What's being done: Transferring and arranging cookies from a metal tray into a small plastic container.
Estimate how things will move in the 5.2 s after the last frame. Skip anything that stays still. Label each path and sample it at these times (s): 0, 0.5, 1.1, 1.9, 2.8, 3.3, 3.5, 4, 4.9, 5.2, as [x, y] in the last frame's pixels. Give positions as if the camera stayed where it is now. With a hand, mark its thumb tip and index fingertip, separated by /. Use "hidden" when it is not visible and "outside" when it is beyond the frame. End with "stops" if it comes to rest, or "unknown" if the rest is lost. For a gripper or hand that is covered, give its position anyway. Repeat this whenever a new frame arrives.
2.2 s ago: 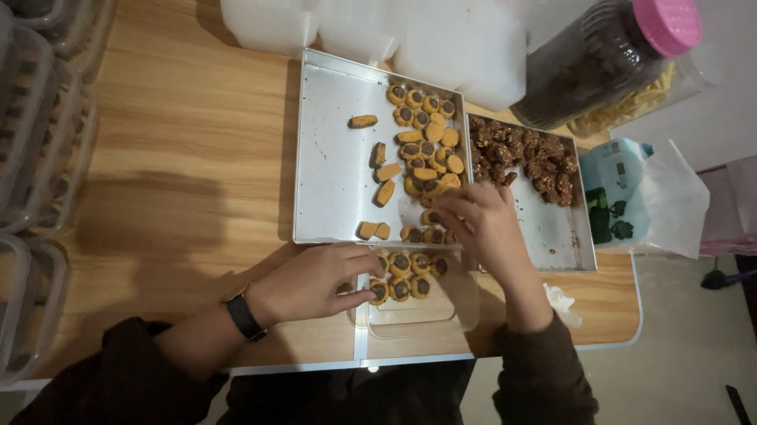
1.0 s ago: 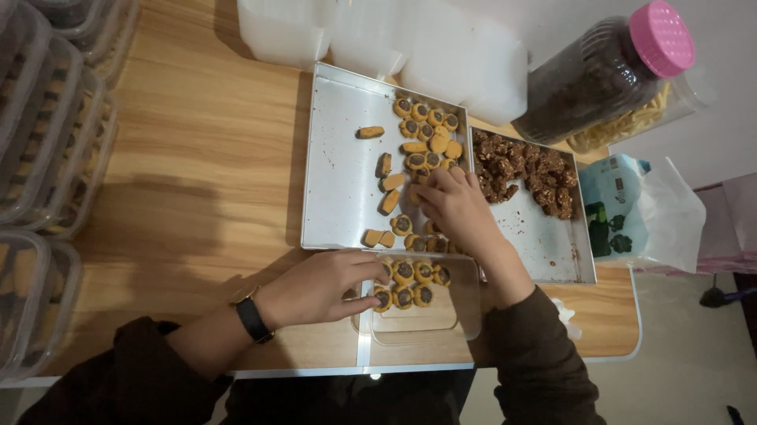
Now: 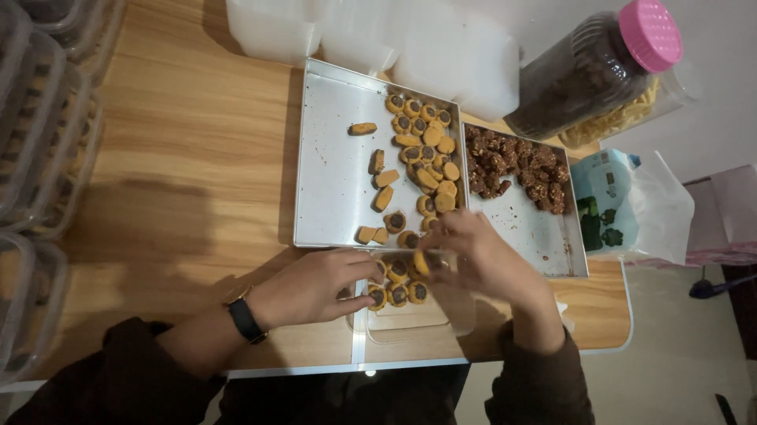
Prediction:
round chocolate-topped cookie: [423, 262] [439, 300] [438, 296] hidden hidden [439, 294] stops
round chocolate-topped cookie: hidden hidden hidden hidden hidden hidden [426, 206] [420, 208] [387, 314] [387, 317]
right hand: [424, 276]/[420, 249] [440, 310]/[447, 291] [445, 301]/[442, 286] [408, 314]/[391, 300] [388, 325]/[375, 316] [416, 226]/[418, 215] [424, 204]/[426, 196] [418, 220]/[427, 206] [389, 330]/[393, 307] [403, 324]/[399, 312]

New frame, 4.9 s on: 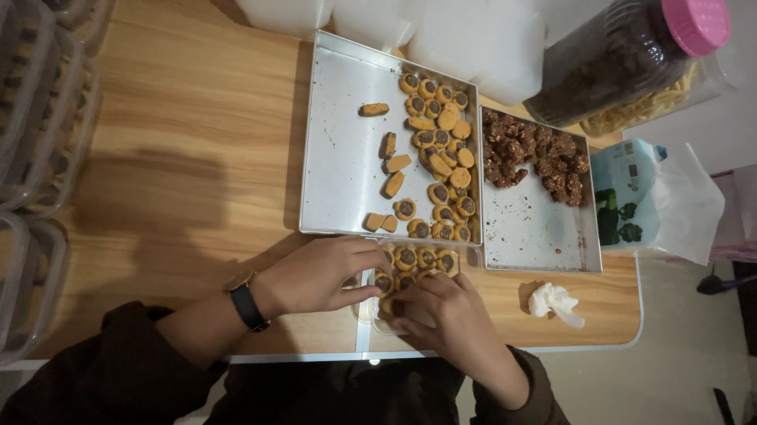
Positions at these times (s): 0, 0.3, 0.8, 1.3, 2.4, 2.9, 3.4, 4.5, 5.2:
round chocolate-topped cookie: hidden hidden hidden hidden hidden [449, 137] [444, 137] [426, 297] [411, 306]
right hand: [394, 321]/[399, 298] [408, 315]/[405, 304] [394, 311]/[391, 301] [424, 294]/[424, 282] [473, 177]/[469, 175] [453, 139]/[449, 136] [446, 145]/[441, 132] [426, 314]/[431, 282] [425, 314]/[416, 295]

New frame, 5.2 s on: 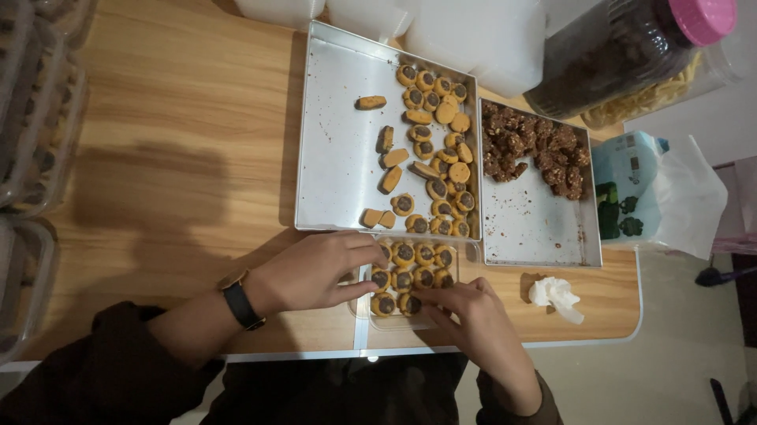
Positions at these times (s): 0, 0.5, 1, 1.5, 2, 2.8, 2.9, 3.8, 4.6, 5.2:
round chocolate-topped cookie: hidden hidden hidden [424, 150] [424, 150] [425, 153] [428, 156] [433, 301] [427, 302] [426, 301]
right hand: [425, 311]/[415, 292] [420, 311]/[412, 292] [431, 304]/[423, 297] [456, 258]/[453, 251] [462, 155]/[456, 152] [428, 164]/[436, 146] [427, 165]/[437, 151] [441, 312]/[444, 299] [436, 311]/[436, 298] [459, 297]/[459, 278]

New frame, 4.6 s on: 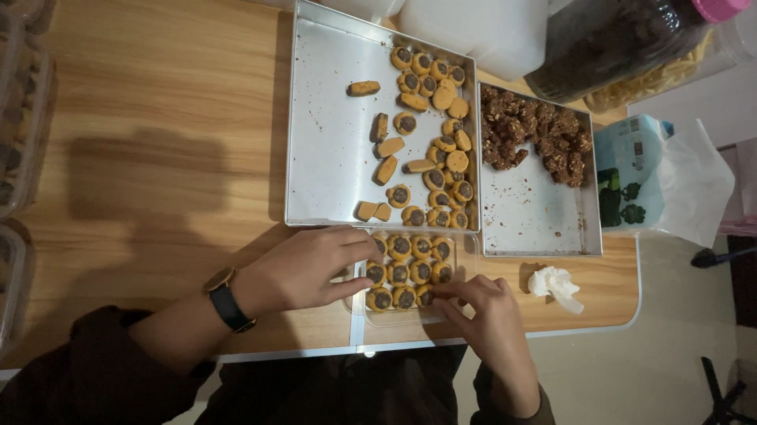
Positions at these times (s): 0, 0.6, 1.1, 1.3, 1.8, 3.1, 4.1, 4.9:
round chocolate-topped cookie: [462, 190] [462, 190] [462, 190] [462, 190] [462, 190] [470, 194] [451, 292] [442, 299]
right hand: [435, 304]/[435, 291] [458, 289]/[458, 270] [450, 283]/[450, 266] [450, 282]/[450, 266] [448, 277]/[453, 252] [460, 198]/[476, 189] [453, 299]/[460, 294] [487, 289]/[491, 276]

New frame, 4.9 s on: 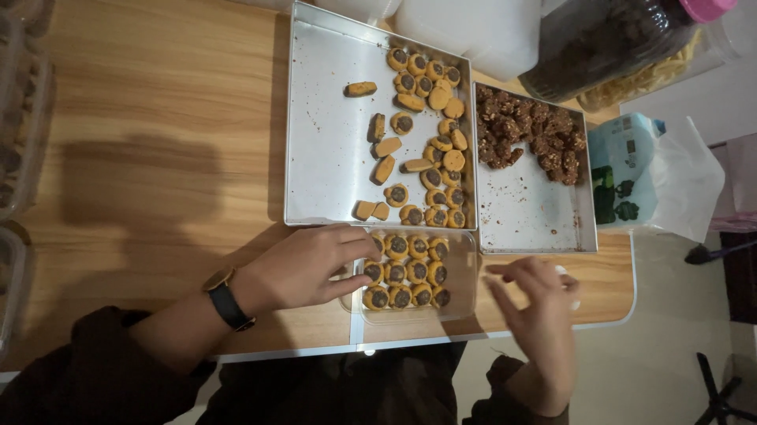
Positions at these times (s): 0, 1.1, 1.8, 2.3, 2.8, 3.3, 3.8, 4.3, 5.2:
round chocolate-topped cookie: [455, 198] [455, 198] [455, 198] [459, 198] [459, 200] [465, 273] [457, 263] stops
left hand: [369, 280]/[377, 262] [287, 168]/[291, 142] [269, 140]/[268, 138] [272, 138]/[269, 133] [279, 142]/[275, 138] [287, 149]/[286, 143] [290, 150]/[287, 148] [295, 154]/[290, 145] [299, 160]/[297, 151]
right hand: [486, 286]/[489, 273] [479, 196]/[476, 190] [485, 196]/[483, 190] [456, 209]/[462, 183] [453, 209]/[467, 194] [462, 281]/[465, 264] [456, 276]/[454, 242] [481, 283]/[467, 245] [464, 210]/[464, 210]

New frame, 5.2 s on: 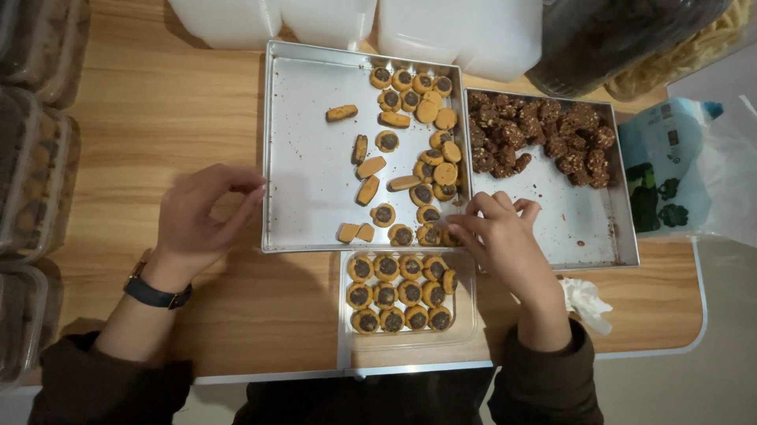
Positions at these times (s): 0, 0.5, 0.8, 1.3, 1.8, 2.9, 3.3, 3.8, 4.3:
round chocolate-topped cookie: [451, 235] [449, 236] [449, 237] [451, 238] [453, 298] [450, 298] [450, 300] stops
right hand: [451, 227]/[454, 227] [448, 232]/[453, 229] [450, 237]/[454, 231] [449, 241]/[450, 238] [448, 310]/[445, 310] [452, 297]/[450, 298] [450, 300]/[445, 297] [451, 306]/[453, 307] [455, 307]/[454, 311]

